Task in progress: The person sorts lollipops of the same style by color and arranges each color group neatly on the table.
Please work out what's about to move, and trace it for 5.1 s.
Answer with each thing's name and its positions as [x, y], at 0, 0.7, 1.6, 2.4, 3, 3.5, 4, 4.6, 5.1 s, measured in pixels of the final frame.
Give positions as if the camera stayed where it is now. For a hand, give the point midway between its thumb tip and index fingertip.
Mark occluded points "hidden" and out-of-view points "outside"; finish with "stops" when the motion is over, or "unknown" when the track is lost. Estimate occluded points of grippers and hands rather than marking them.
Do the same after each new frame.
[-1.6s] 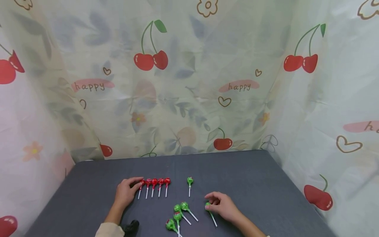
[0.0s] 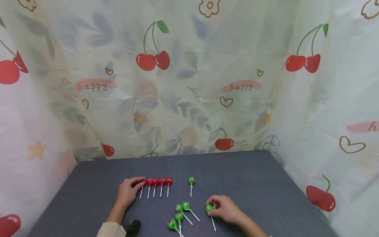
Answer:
green lollipop: [210, 212] [206, 201] [199, 183] stops
right hand: [206, 207] [204, 195] [198, 177] [198, 177] [197, 177] [197, 177] [197, 176] [199, 176] [197, 182]

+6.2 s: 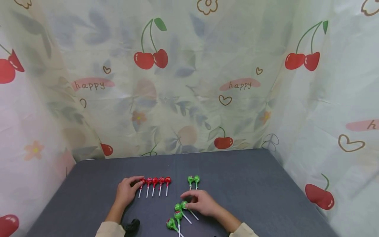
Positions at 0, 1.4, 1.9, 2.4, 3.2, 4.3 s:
green lollipop: [187, 208] [189, 208] [192, 205] [194, 200] [202, 185] [204, 182]
right hand: [184, 200] [184, 203] [188, 201] [191, 195] [199, 180] [201, 176]

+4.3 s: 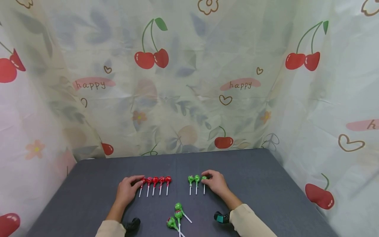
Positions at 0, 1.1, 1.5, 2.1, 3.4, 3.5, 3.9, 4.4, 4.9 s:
right hand: [202, 176] [201, 175] [201, 175] [202, 176] [207, 176] [207, 176] [201, 182] [190, 191] [179, 197]

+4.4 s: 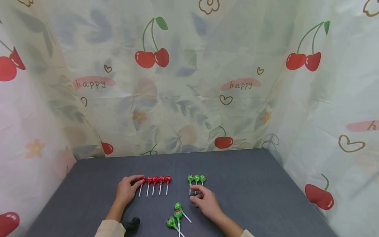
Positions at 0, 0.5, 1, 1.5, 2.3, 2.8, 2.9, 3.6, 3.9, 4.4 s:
green lollipop: [181, 209] [181, 209] [178, 208] [181, 211] [188, 210] [192, 203] [192, 201] [201, 184] [204, 181] [211, 178]
right hand: [190, 190] [178, 197] [176, 203] [179, 207] [185, 205] [189, 199] [189, 196] [197, 179] [201, 175] [209, 173]

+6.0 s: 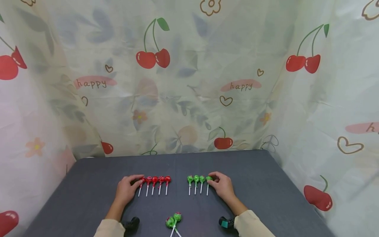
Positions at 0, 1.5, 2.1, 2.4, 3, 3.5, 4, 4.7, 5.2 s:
right hand: [208, 176] [208, 176] [210, 174] [207, 174] [192, 183] [180, 192] [173, 204] [172, 213] [174, 211]

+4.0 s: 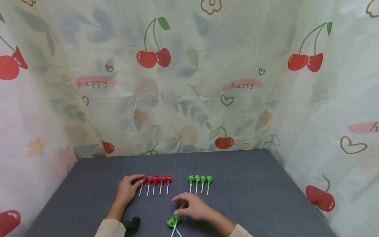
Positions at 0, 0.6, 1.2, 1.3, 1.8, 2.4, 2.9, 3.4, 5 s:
green lollipop: [177, 221] [177, 220] [177, 220] [176, 221] [177, 220] [181, 218] [195, 210] [212, 207] [219, 183]
right hand: [174, 204] [173, 213] [175, 211] [175, 212] [177, 214] [182, 211] [193, 204] [208, 200] [216, 177]

